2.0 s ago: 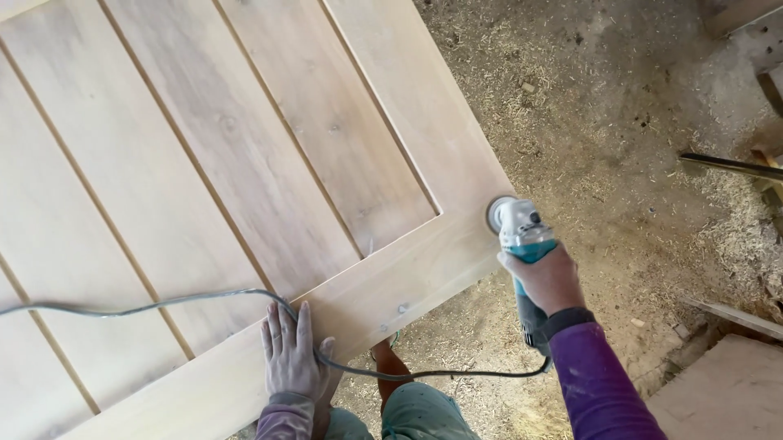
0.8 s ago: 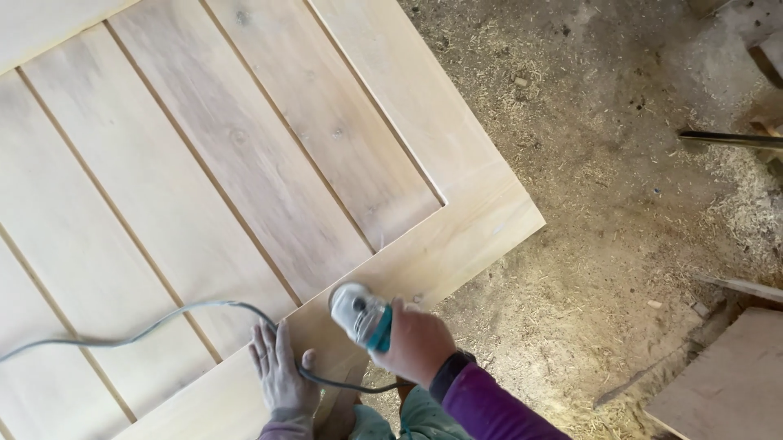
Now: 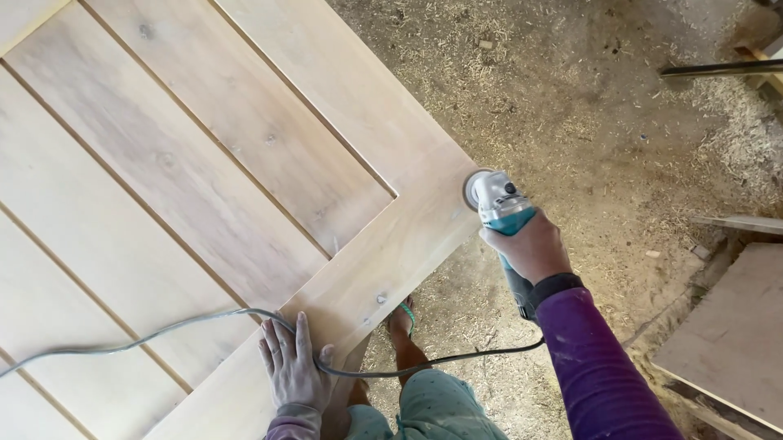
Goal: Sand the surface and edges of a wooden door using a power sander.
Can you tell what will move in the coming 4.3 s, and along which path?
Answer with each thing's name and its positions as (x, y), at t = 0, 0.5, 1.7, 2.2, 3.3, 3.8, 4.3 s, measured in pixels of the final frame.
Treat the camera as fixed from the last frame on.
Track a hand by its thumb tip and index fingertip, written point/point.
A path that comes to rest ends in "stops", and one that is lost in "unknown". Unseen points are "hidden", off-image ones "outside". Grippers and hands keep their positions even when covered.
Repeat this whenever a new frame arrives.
teal and silver corded disc sander: (509, 220) (491, 262) (416, 324) (502, 240) (374, 376) outside (365, 345)
left hand: (328, 343)/(298, 313) (324, 345)/(294, 314) (298, 373)/(274, 341) (297, 376)/(270, 344) (247, 436)/(222, 398) outside (260, 400)/(221, 374)
right hand: (483, 232)/(501, 216) (473, 270)/(498, 254) (402, 343)/(431, 315) (479, 251)/(492, 241) (352, 399)/(386, 368) outside (347, 370)/(374, 334)

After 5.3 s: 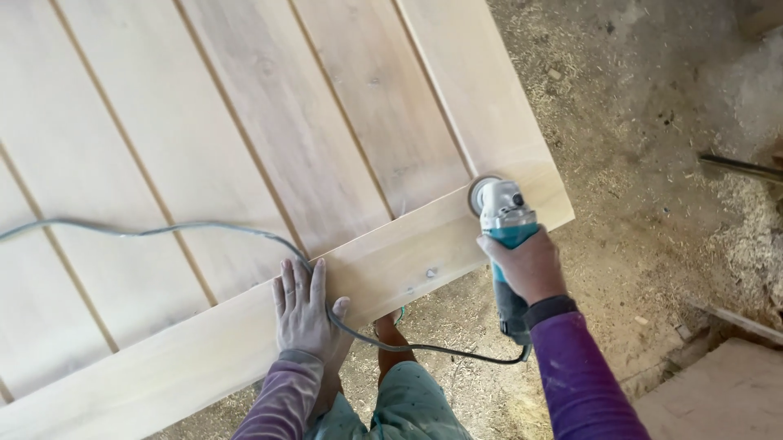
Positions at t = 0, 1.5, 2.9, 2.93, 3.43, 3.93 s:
teal and silver corded disc sander: (511, 232) outside (582, 254) (579, 259) (429, 337) (262, 394)
left hand: (345, 295)/(315, 259) outside (383, 278)/(346, 247) (384, 277)/(346, 247) (299, 334)/(289, 290) (170, 393)/(160, 350)
right hand: (486, 238)/(506, 233) outside/(156, 397) (554, 259)/(572, 252) (550, 263)/(572, 257) (410, 349)/(441, 329) (270, 416)/(294, 363)

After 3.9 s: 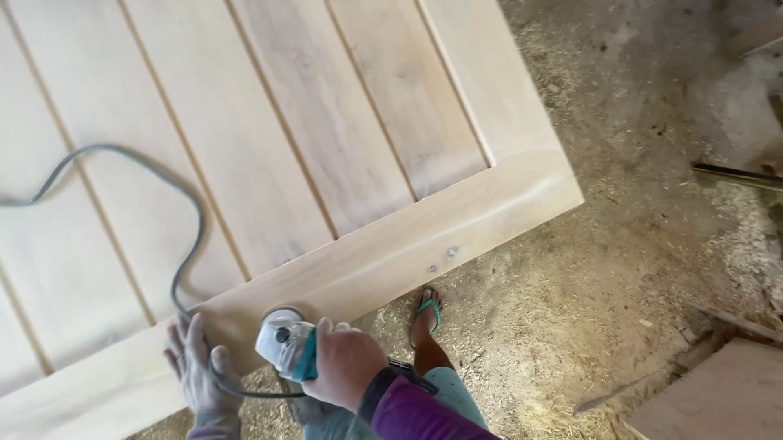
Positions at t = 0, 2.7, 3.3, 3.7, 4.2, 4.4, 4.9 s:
teal and silver corded disc sander: (303, 352) (395, 64) (257, 218) (266, 222) (306, 200) (326, 190) (260, 220)
left hand: (219, 348)/(202, 315) (318, 267)/(298, 304) stops
right hand: (311, 373)/(332, 325) (391, 112)/(363, 87) (273, 239)/(259, 203) (287, 241)/(271, 204) (324, 221)/(302, 187) (342, 210)/(320, 176) (282, 238)/(264, 205)

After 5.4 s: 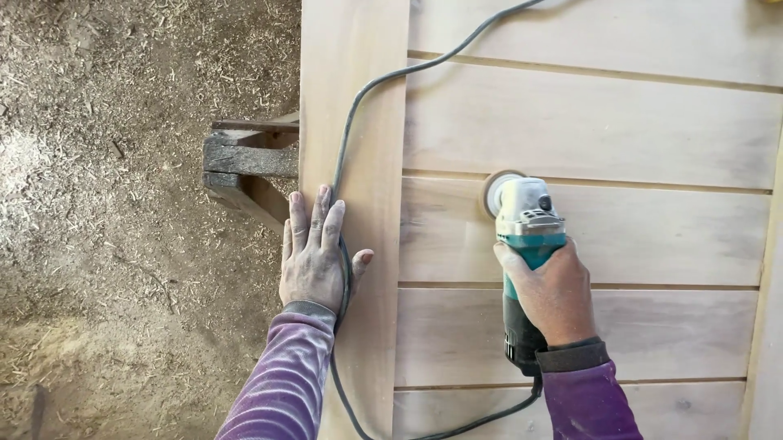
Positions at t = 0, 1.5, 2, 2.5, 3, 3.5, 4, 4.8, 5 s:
teal and silver corded disc sander: (531, 241) (505, 235) (447, 249) (446, 334) (586, 336) (727, 317) (603, 310) (555, 275) (654, 284)
left hand: (370, 250)/(337, 201) (370, 251)/(335, 202) (368, 251)/(334, 203) (369, 249)/(335, 202) (371, 251)/(337, 200) (385, 257)/(348, 203) (376, 256)/(343, 201) stops
right hand: (496, 249)/(534, 249) (473, 243)/(509, 240) (415, 261)/(462, 256) (417, 341)/(462, 326) (551, 340)/(593, 331) (694, 309)/(704, 317) (574, 313)/(611, 310) (532, 291)/(566, 276) (620, 292)/(648, 282)

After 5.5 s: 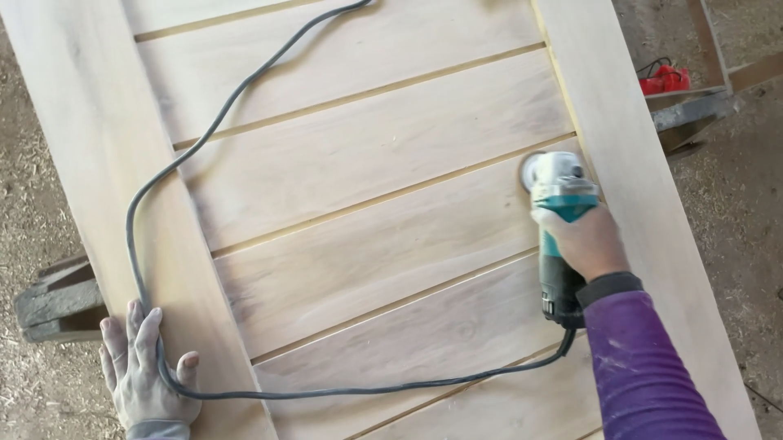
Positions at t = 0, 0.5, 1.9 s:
teal and silver corded disc sander: (564, 210) (415, 238) (612, 217)
left hand: (197, 350)/(153, 308) (194, 348)/(154, 308) (164, 329)/(131, 302)
right hand: (536, 215)/(557, 213) (395, 258)/(428, 238) (585, 222)/(605, 213)

